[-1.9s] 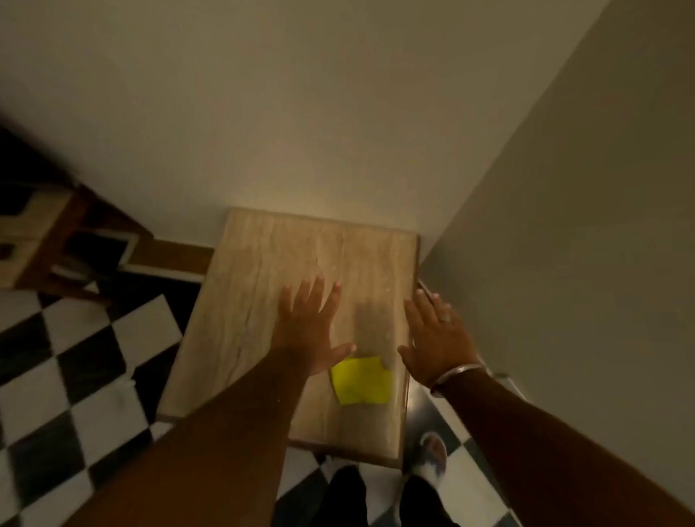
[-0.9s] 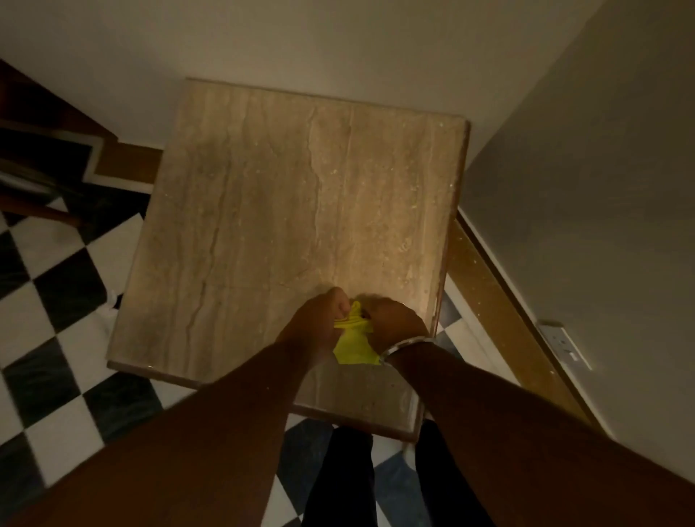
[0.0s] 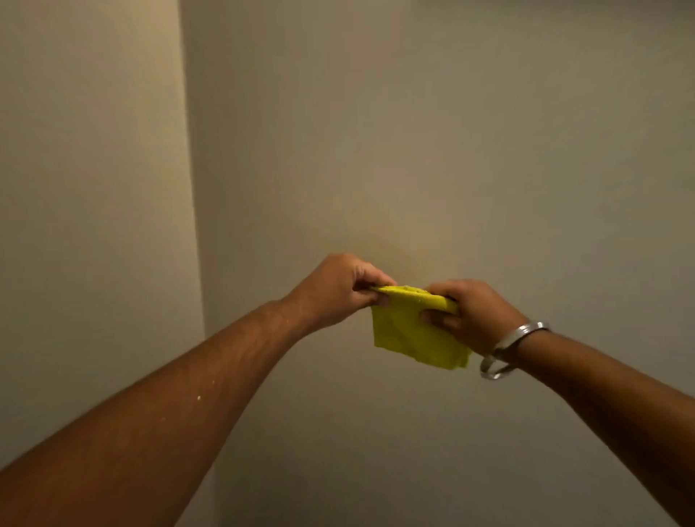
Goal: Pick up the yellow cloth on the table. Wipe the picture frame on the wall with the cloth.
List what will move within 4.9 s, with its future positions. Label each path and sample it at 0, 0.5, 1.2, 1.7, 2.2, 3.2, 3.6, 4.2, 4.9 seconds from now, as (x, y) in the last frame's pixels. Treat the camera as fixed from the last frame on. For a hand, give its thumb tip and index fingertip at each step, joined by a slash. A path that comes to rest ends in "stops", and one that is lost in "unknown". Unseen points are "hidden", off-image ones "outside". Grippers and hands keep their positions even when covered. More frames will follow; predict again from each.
yellow cloth: (417, 326) outside outside outside outside outside outside outside outside
left hand: (382, 300)/(394, 285) (667, 47)/outside outside outside outside outside outside outside outside
right hand: (426, 315)/(423, 312) outside outside outside outside outside outside outside outside

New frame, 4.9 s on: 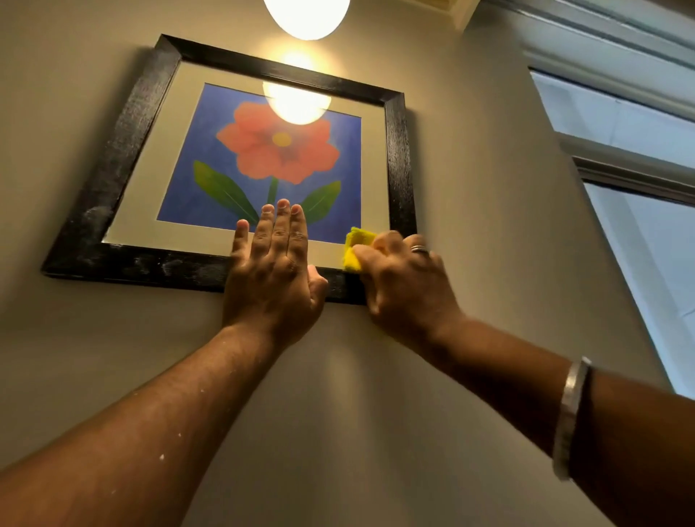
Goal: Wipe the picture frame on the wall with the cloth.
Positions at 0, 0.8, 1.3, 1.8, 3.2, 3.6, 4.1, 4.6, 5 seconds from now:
yellow cloth: (359, 252) (225, 255) (186, 268) (204, 264) (206, 268) (143, 258) (88, 243) (74, 214) (66, 227)
left hand: (308, 268)/(292, 207) (123, 274)/(98, 207) (110, 280)/(97, 211) (108, 279)/(90, 206) (92, 273)/(74, 211) (71, 267)/(76, 214) (31, 261)/(36, 202) (27, 267)/(58, 237) (31, 263)/(23, 197)
right hand: (367, 271)/(361, 257) (211, 286)/(215, 245) (175, 306)/(179, 260) (191, 300)/(198, 256) (206, 303)/(202, 258) (145, 296)/(132, 248) (83, 262)/(89, 225) (75, 230)/(79, 206) (53, 252)/(69, 226)

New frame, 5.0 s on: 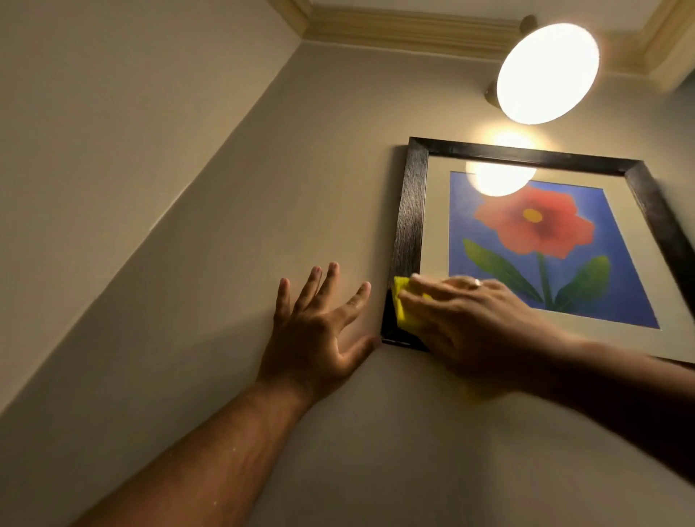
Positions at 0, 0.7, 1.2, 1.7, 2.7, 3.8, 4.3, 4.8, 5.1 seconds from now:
yellow cloth: (412, 304) (414, 319) (420, 215) (411, 217) (421, 191) (635, 384) (648, 256) outside (471, 326)
left hand: (378, 332)/(364, 276) (383, 333)/(340, 255) (383, 335)/(337, 254) (384, 338)/(337, 254) (386, 341)/(339, 255) (394, 345)/(352, 261) unknown
right hand: (413, 327)/(403, 302) (410, 335)/(401, 305) (414, 220)/(422, 223) (406, 204)/(407, 223) (413, 179)/(425, 197) (649, 387)/(622, 337) (650, 233)/(649, 210) outside (459, 313)/(456, 291)

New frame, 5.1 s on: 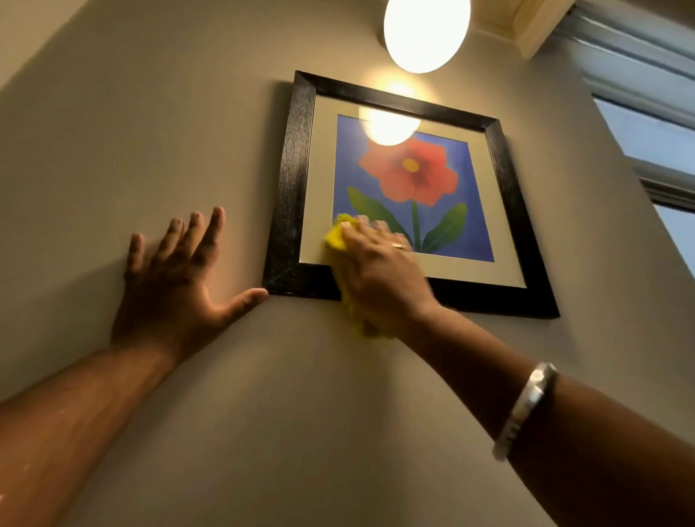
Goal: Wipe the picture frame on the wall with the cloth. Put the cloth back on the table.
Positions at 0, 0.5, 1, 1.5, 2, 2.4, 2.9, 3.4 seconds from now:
yellow cloth: (347, 266) (462, 215) (458, 201) (387, 271) (369, 303) hidden hidden hidden
left hand: (263, 288)/(215, 205) (261, 288)/(216, 204) (261, 288)/(216, 205) (266, 287)/(225, 212) (317, 259)/(273, 188) unknown
right hand: (335, 255)/(335, 234) (472, 197)/(472, 195) (454, 184)/(454, 181) (370, 246)/(350, 229) (351, 286)/(354, 262) unknown

